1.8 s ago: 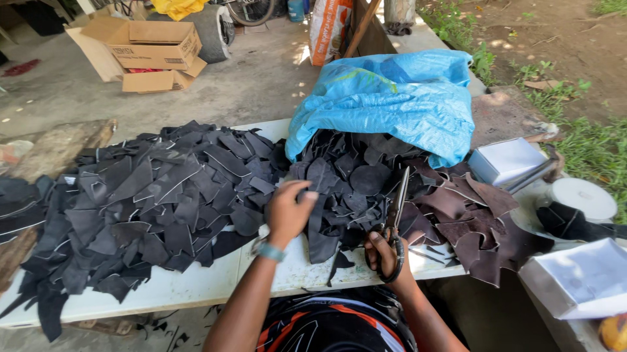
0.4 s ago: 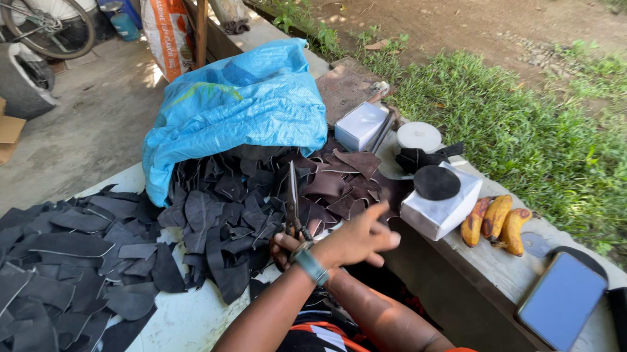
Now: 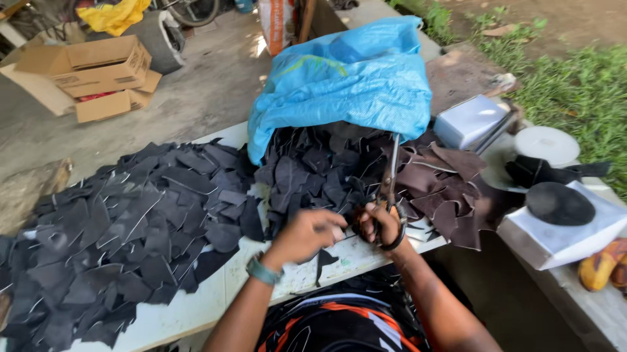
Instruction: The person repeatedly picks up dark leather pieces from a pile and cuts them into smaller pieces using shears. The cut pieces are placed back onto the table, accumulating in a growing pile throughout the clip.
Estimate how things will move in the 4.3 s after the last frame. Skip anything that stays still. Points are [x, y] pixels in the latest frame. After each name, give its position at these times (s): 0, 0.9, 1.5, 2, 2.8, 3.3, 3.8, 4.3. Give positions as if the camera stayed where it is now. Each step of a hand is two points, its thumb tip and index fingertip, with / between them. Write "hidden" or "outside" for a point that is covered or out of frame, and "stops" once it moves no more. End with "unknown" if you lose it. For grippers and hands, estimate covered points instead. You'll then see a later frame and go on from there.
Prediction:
large metal shears: [388, 192] [372, 201] [345, 195] [367, 195] [355, 202] [346, 204] [344, 208] [337, 214]
long dark leather scrap: hidden [280, 164] [289, 199] [308, 234] [299, 198] [286, 221] [280, 216] [277, 214]
left hand: [339, 233]/[345, 222] [264, 162]/[264, 159] [283, 204]/[256, 174] [278, 231]/[276, 218] [303, 235]/[303, 209] [273, 215]/[270, 189] [261, 199]/[248, 175] [260, 193]/[242, 171]
right hand: [371, 205]/[366, 217] [351, 215]/[347, 224] [311, 225]/[313, 216] [344, 238]/[341, 228] [318, 234]/[319, 230] [318, 243]/[319, 235] [313, 242]/[316, 235] [307, 248]/[310, 242]

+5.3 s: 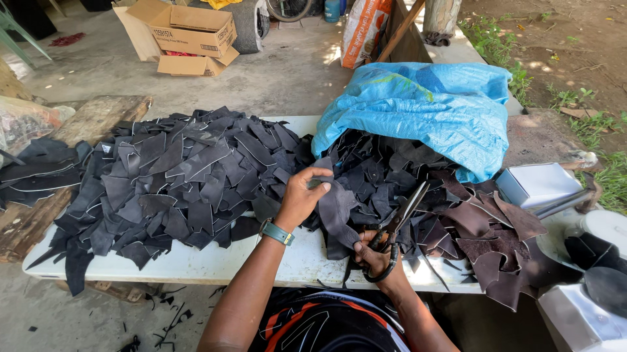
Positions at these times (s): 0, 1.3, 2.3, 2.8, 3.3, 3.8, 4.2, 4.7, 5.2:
large metal shears: [395, 228] [360, 230] [367, 237] [356, 232] [355, 234] [353, 236] [358, 240] [359, 242] [361, 237]
long dark leather scrap: [336, 207] [337, 193] [322, 159] [338, 175] [340, 184] [338, 182] [342, 180] [346, 198] [348, 204]
left hand: [329, 187]/[330, 176] [335, 200]/[340, 159] [332, 184]/[327, 149] [345, 195]/[348, 167] [341, 193]/[342, 154] [335, 195]/[338, 152] [340, 194]/[343, 151] [345, 207]/[349, 166] [352, 206]/[355, 177]
right hand: [356, 244]/[357, 239] [348, 249]/[346, 253] [354, 255]/[349, 259] [342, 249]/[338, 251] [342, 253]/[338, 253] [342, 258]/[340, 254] [345, 259]/[343, 265] [345, 259]/[345, 263] [345, 253]/[350, 258]

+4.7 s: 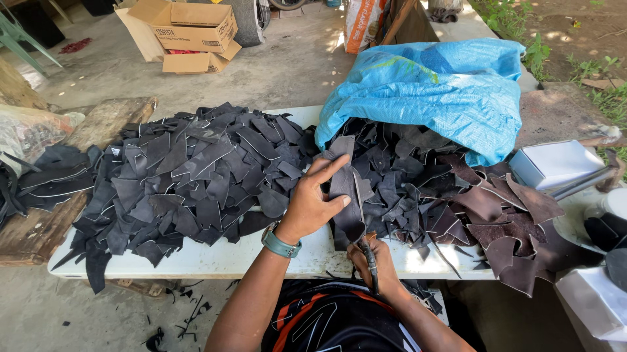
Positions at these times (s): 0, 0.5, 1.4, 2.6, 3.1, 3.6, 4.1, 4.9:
large metal shears: [363, 233] [365, 228] [364, 228] [347, 246] [364, 227] [367, 230] [389, 223] [428, 214]
long dark leather scrap: [345, 190] [348, 196] [349, 211] [316, 163] [327, 178] [334, 186] [236, 142] hidden
left hand: [344, 199]/[346, 157] [352, 198]/[353, 167] [357, 212]/[355, 178] [299, 155]/[288, 156] [345, 184]/[331, 166] [352, 189]/[345, 181] [261, 135]/[256, 134] [330, 182]/[327, 164]
right hand: [350, 251]/[351, 255] [349, 245]/[355, 250] [357, 247]/[354, 251] [345, 266]/[342, 272] [352, 242]/[348, 255] [355, 241]/[352, 256] [370, 240]/[372, 256] [408, 224]/[405, 237]

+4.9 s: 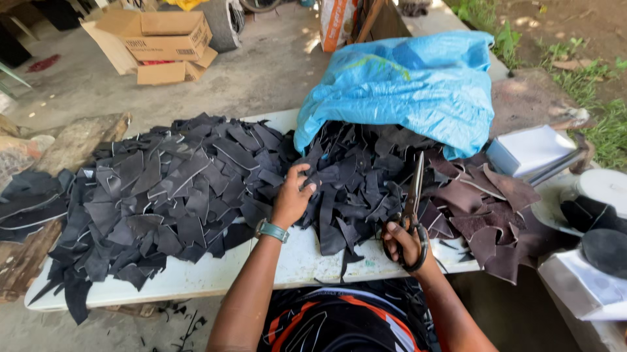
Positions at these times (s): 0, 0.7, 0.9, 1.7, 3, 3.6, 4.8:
large metal shears: [410, 212] [437, 198] [437, 208] [387, 193] [389, 150] [387, 138] [356, 259]
wide dark leather scrap: hidden hidden hidden [338, 193] [336, 203] [341, 207] [301, 177]
left hand: [313, 187]/[308, 170] [346, 211]/[342, 204] [312, 186]/[324, 171] [335, 215]/[329, 205] [324, 222]/[307, 182] [333, 228]/[325, 214] [293, 179]/[275, 135]
right hand: [392, 224]/[390, 238] [418, 214]/[416, 228] [416, 222]/[415, 235] [352, 210]/[355, 212] [368, 189]/[372, 172] [355, 177]/[361, 161] [348, 274]/[354, 283]

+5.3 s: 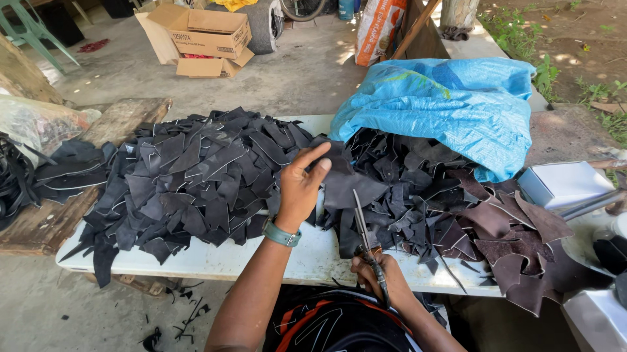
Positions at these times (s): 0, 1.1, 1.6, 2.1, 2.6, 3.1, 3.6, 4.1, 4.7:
large metal shears: [367, 249] [385, 238] [375, 244] [373, 249] [373, 243] [375, 245] [379, 241] [378, 243] [388, 239]
wide dark leather scrap: [343, 181] [359, 195] [346, 179] [350, 182] [349, 180] [353, 197] [360, 201] [365, 205] [373, 218]
left hand: [329, 163]/[329, 147] [346, 199]/[348, 183] [355, 194]/[348, 161] [355, 195]/[353, 165] [360, 195]/[358, 162] [365, 213]/[360, 179] [370, 211]/[369, 182] [372, 218]/[372, 184] [381, 230]/[384, 197]
right hand: [354, 259]/[356, 274] [369, 248]/[368, 260] [363, 256]/[360, 259] [358, 257]/[363, 266] [362, 258]/[364, 267] [363, 256]/[363, 262] [364, 250]/[360, 254] [365, 253]/[362, 261] [371, 248]/[368, 256]

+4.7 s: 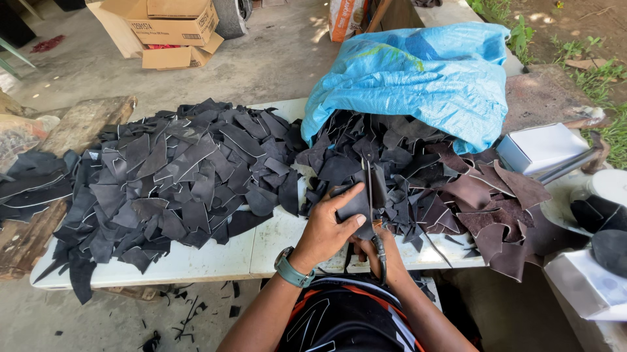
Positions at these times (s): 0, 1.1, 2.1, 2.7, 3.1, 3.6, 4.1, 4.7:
large metal shears: [372, 223] [396, 219] [386, 225] [345, 230] [346, 222] [352, 225] [358, 219] [397, 214]
small dark leather scrap: hidden hidden [325, 147] [314, 156] [320, 165] [324, 172] [337, 184] hidden
left hand: [362, 217]/[362, 183] [371, 187]/[354, 177] [322, 162]/[322, 135] [322, 174]/[315, 142] [330, 184]/[326, 153] [337, 192]/[337, 158] [347, 205]/[346, 172] [274, 166]/[264, 140]
right hand: [356, 234]/[354, 242] [378, 229]/[375, 244] [368, 235]/[367, 250] [331, 239]/[335, 248] [331, 230]/[336, 238] [339, 240]/[341, 250] [346, 238]/[345, 243] [378, 225]/[378, 238]

